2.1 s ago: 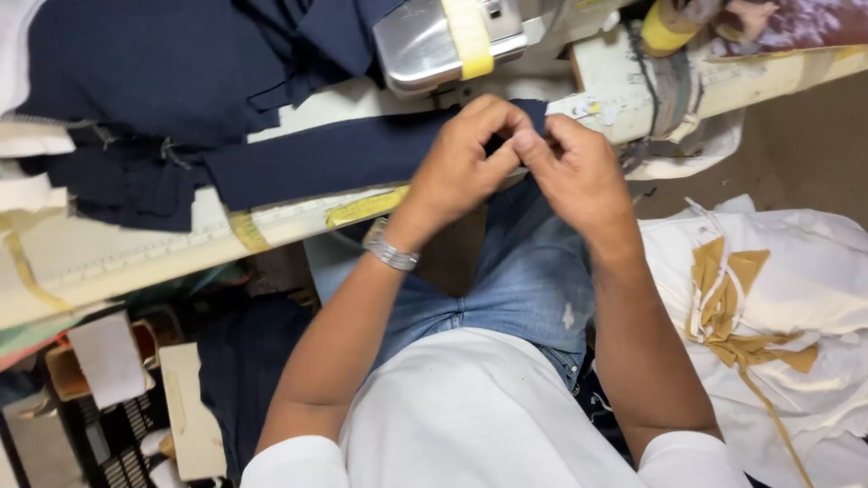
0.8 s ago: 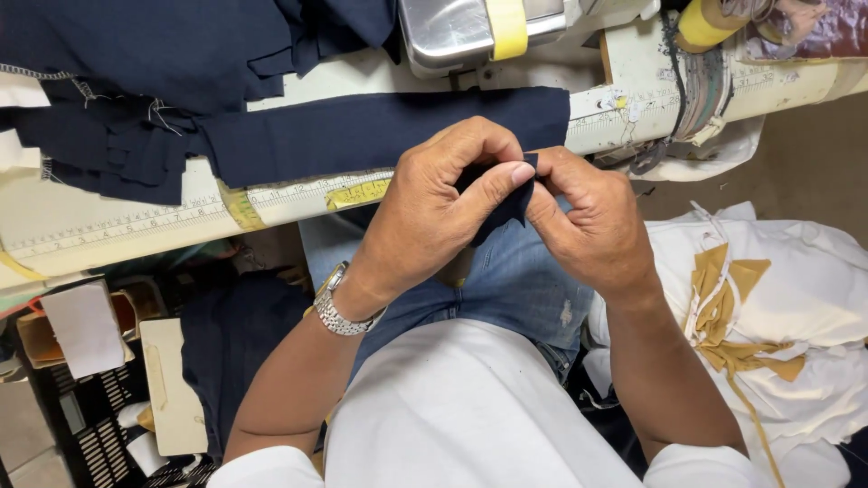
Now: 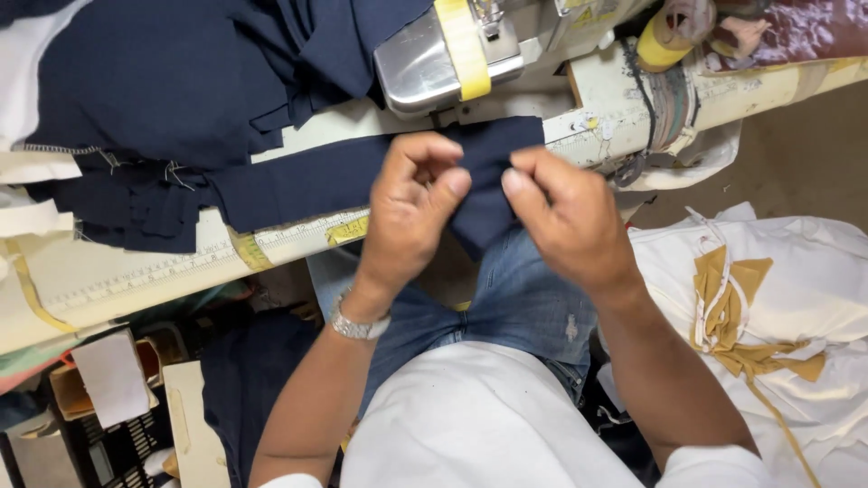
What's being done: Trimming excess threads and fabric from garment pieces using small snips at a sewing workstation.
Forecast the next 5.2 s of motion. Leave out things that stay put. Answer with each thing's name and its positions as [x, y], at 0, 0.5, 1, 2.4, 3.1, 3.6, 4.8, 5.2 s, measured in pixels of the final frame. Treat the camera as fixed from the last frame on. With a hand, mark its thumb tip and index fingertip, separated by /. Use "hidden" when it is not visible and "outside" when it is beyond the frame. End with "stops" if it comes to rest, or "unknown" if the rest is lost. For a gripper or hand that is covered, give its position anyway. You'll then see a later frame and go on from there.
navy fabric strip: [481, 203] [477, 65] outside hidden hidden hidden hidden hidden
navy fabric strip: [359, 169] [359, 169] [359, 169] [383, 152] [478, 231] [470, 243] [480, 68] [505, 53]
left hand: [465, 168]/[463, 142] [470, 25]/[471, 25] outside [178, 196]/[182, 169] [490, 200]/[487, 206] [494, 215]/[476, 204] [469, 26]/[468, 12] [510, 88]/[502, 76]
right hand: [507, 167]/[493, 171] [515, 54]/[526, 46] [547, 68]/[551, 68] [580, 102]/[567, 107] [509, 201]/[488, 192] [502, 220]/[483, 216] [511, 65]/[524, 56] [522, 85]/[525, 51]

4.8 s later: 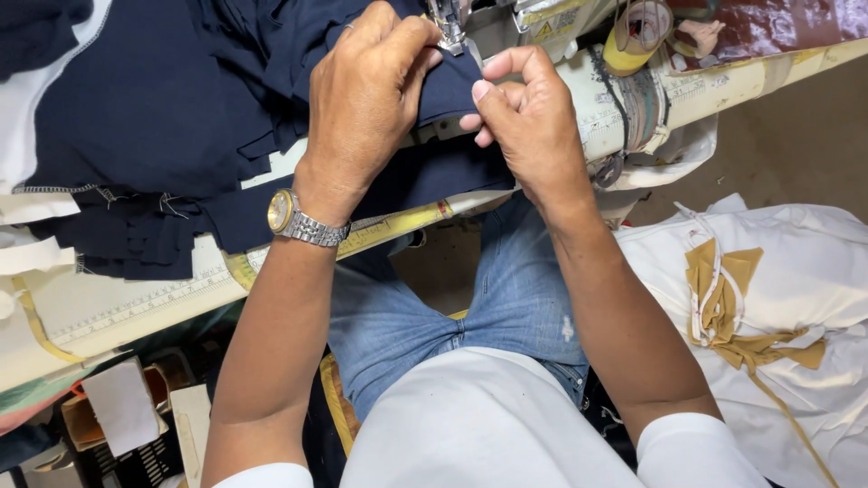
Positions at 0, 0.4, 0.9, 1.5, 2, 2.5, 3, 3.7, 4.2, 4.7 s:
navy fabric strip: [445, 88] [465, 74] [467, 76] [465, 84] [443, 63] [355, 106] stops
navy fabric strip: [387, 179] [387, 179] [387, 179] [387, 179] [387, 179] [387, 179] [360, 188] [302, 225] [426, 229] [432, 226]
left hand: [432, 50]/[429, 38] [475, 105]/[465, 95] [475, 97]/[475, 100] [452, 90]/[464, 72] [428, 54]/[436, 36] [497, 164]/[493, 161] [493, 168]/[495, 173] [245, 237]/[194, 212] [463, 195]/[455, 207] [462, 202]/[451, 214]
right hand: [476, 82]/[488, 73] [489, 101]/[488, 69] [496, 107]/[490, 60] [485, 90]/[497, 69] [475, 59]/[490, 57] [555, 134]/[560, 132] [530, 154]/[533, 180] [495, 162]/[495, 178] [485, 206]/[480, 207] [481, 209]/[470, 205]

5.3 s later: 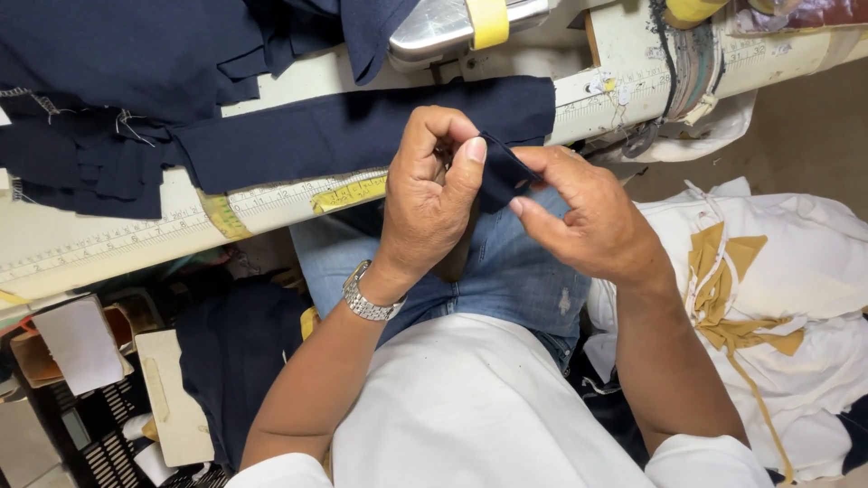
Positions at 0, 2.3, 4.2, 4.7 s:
mustard fabric tie with white cord: [719, 268] [727, 276] outside outside
left hand: [475, 139]/[475, 134] [484, 201]/[481, 199] unknown
right hand: [514, 201]/[498, 163] [396, 232]/[388, 225] outside outside

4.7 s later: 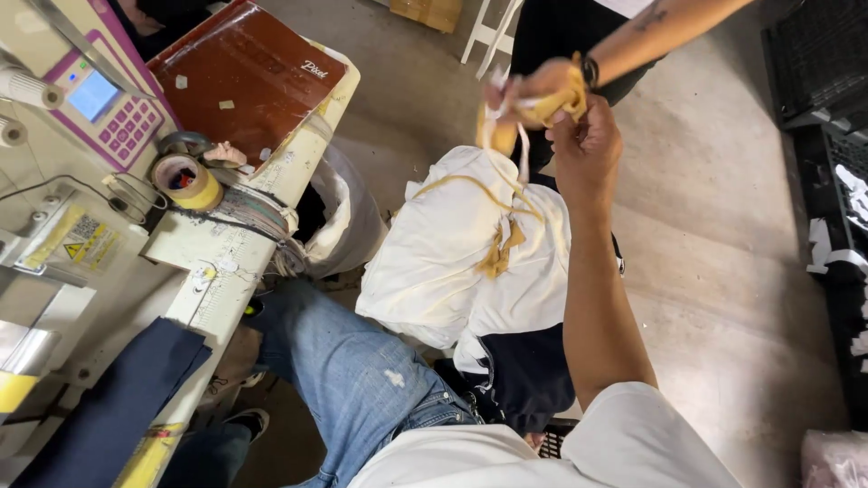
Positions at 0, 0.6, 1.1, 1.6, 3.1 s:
navy fabric strip: [102, 427] [102, 427] outside outside outside
right hand: [564, 110]/[564, 105] [329, 297]/[316, 288] [249, 318]/[238, 315] [287, 328]/[278, 328] [157, 354]/[188, 355]

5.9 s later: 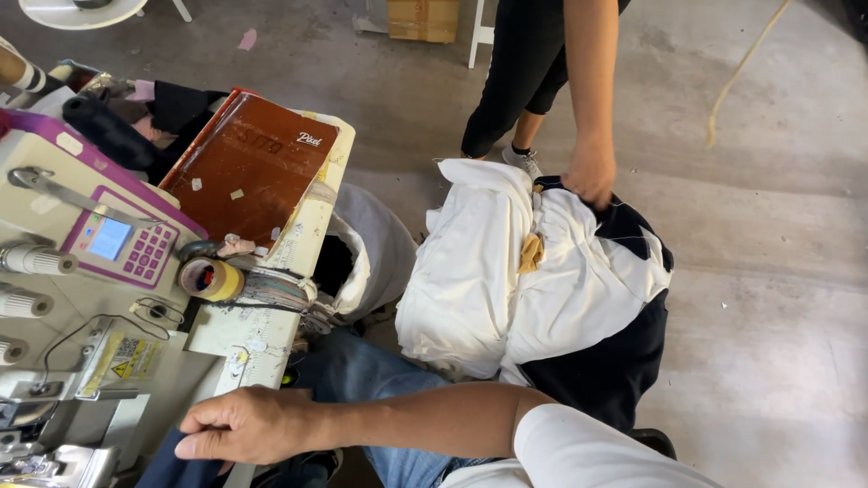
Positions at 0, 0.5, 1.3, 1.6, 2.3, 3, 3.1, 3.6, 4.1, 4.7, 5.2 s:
navy fabric strip: [176, 468] [154, 472] outside outside outside outside outside outside outside outside [119, 462]
right hand: [187, 447]/[206, 451] [154, 468]/[164, 473] [200, 424]/[226, 427] [229, 428]/[254, 431] [279, 463]/[287, 464] [324, 390]/[330, 395] [310, 405]/[310, 401] [212, 473]/[216, 483] outside outside [119, 446]/[113, 430]

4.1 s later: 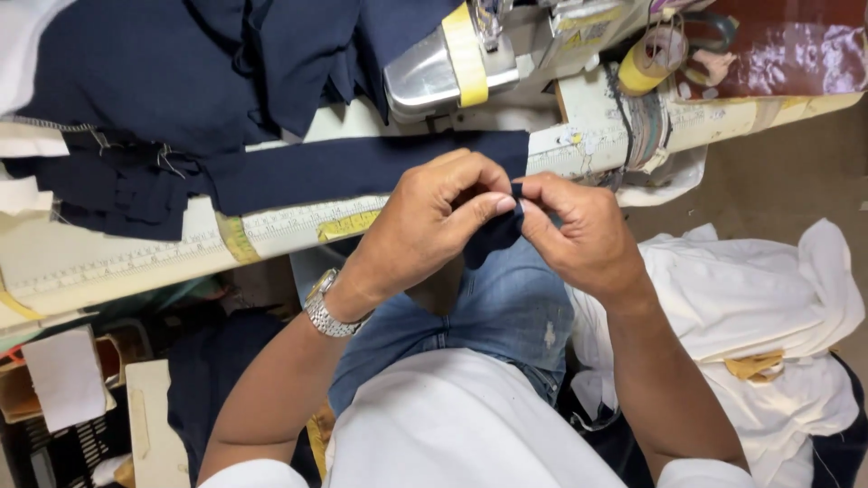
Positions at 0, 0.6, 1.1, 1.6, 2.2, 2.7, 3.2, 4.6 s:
navy fabric strip: [495, 230] [484, 238] [485, 90] [448, 69] [399, 43] hidden hidden hidden
navy fabric strip: [366, 168] [366, 168] [366, 168] [366, 168] [350, 172] [362, 172] [421, 155] [486, 160]
left hand: [507, 196]/[510, 197] [491, 204]/[490, 186] [480, 55]/[481, 52] unknown
right hand: [518, 199]/[503, 200] [500, 207]/[483, 213] [514, 83]/[524, 69] [529, 86]/[540, 85] [585, 167]/[576, 169] [488, 157]/[519, 186] [572, 116]/[562, 127] [525, 130]/[520, 128]

